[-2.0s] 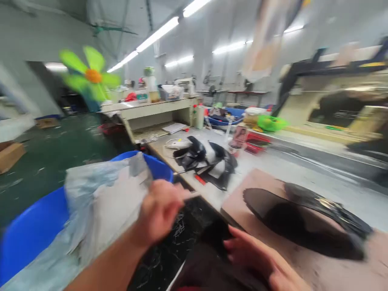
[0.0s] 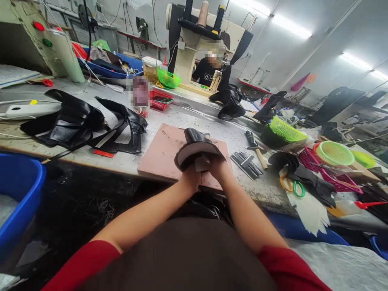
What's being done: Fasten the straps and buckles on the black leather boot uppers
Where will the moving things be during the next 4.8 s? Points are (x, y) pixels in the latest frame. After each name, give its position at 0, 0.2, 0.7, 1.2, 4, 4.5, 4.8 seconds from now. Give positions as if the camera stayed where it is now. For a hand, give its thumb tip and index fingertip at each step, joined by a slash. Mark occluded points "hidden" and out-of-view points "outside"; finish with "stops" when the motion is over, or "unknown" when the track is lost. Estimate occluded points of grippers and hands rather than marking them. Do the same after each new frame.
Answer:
black leather boot upper with buckle strap: (199, 150) (197, 151) (199, 152) (198, 154) hidden (232, 148) (211, 133)
left hand: (199, 191)/(205, 167) (196, 194)/(203, 170) (194, 192)/(200, 178) (193, 189)/(199, 175) unknown
right hand: (205, 158)/(202, 146) (206, 159)/(205, 146) (210, 162)/(206, 152) (208, 163)/(203, 157) unknown

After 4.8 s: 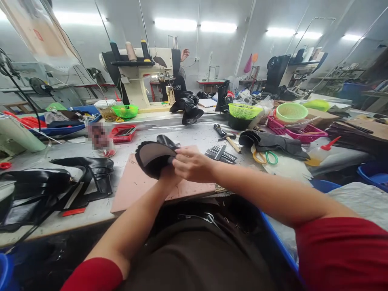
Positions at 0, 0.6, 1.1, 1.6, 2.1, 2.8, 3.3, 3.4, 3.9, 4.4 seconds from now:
black leather boot upper with buckle strap: (158, 157) (172, 157) (167, 153) (163, 147) (164, 150) (166, 150) (150, 152) (156, 161) (168, 166) (176, 167)
right hand: (181, 168)/(180, 172) (174, 183)/(187, 156) (184, 169)/(184, 149) (178, 165)/(168, 153) (173, 172)/(163, 171) (175, 174)/(168, 176) (171, 148)/(163, 145) (173, 160)/(165, 158) (213, 150)/(214, 150) (181, 180)/(179, 180)

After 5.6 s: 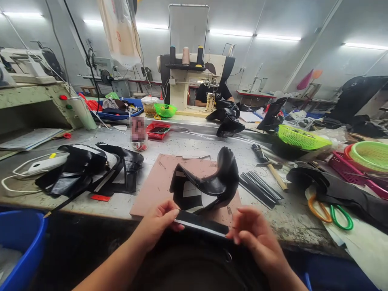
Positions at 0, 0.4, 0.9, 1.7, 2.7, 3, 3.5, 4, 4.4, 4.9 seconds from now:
black strip with white edge: (202, 225) (197, 234) (171, 203) (185, 210) (189, 214) (191, 213) (199, 210) (204, 210) (213, 209) (216, 207)
left hand: (189, 212)/(179, 219) (192, 223)/(186, 228) (152, 208)/(150, 202) (174, 218)/(185, 207) (189, 225)/(187, 224) (188, 226)/(191, 222) (199, 221)/(196, 220) (207, 222)/(206, 221) (212, 219)/(206, 220) (220, 215)/(220, 213)
right hand: (238, 231)/(235, 216) (219, 239)/(215, 244) (212, 232)/(203, 226) (188, 211)/(194, 217) (197, 213)/(201, 214) (203, 211)/(205, 213) (210, 208)/(210, 212) (217, 211)/(216, 214) (224, 205)/(222, 192) (224, 205)/(223, 188)

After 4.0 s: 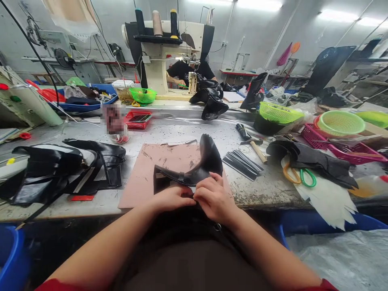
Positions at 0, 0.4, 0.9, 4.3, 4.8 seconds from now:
black leather boot upper with buckle strap: (191, 174) (192, 176) (193, 173) (195, 145) (195, 145)
black strip with white edge: (190, 195) (199, 193) (202, 190) hidden hidden
black fabric boot lining: hidden hidden hidden (313, 225) (269, 167)
left hand: (195, 206)/(194, 205) (199, 202)/(194, 204) (206, 197)/(207, 194) unknown
right hand: (202, 193)/(201, 197) (208, 187)/(207, 175) (209, 187)/(208, 171) (276, 191)/(280, 188) outside/(380, 203)

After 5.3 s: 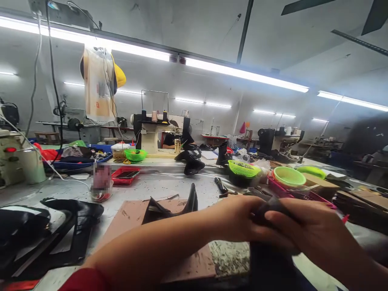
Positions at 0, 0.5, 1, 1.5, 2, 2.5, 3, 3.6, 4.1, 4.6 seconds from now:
black leather boot upper with buckle strap: (173, 209) (173, 209) (173, 209) (173, 209) (173, 209) (173, 209) (173, 209) (182, 226) (164, 243) (140, 266)
black fabric boot lining: (270, 247) (238, 215) (239, 228) (232, 228) (229, 253) (213, 282) (205, 264) (226, 226) (178, 219) (178, 219)
left hand: (279, 242)/(272, 223) (219, 177)/(218, 171) (221, 196)/(222, 183) (230, 197)/(225, 193) (213, 228)/(214, 224) (204, 271)/(207, 276) (193, 263)/(192, 258) (193, 231)/(194, 224) unknown

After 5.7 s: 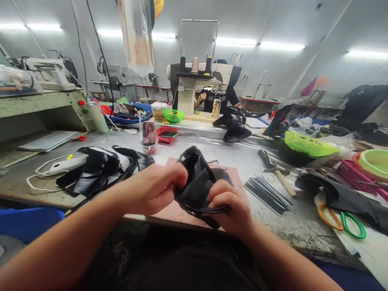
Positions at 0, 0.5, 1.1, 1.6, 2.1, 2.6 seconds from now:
black leather boot upper with buckle strap: (197, 188) (261, 206) (268, 206) (258, 201) (259, 201) (274, 216)
right hand: (208, 206)/(214, 209) (292, 229)/(293, 232) (291, 214)/(287, 217) (283, 206)/(281, 211) (282, 200)/(284, 208) (298, 212)/(269, 198)

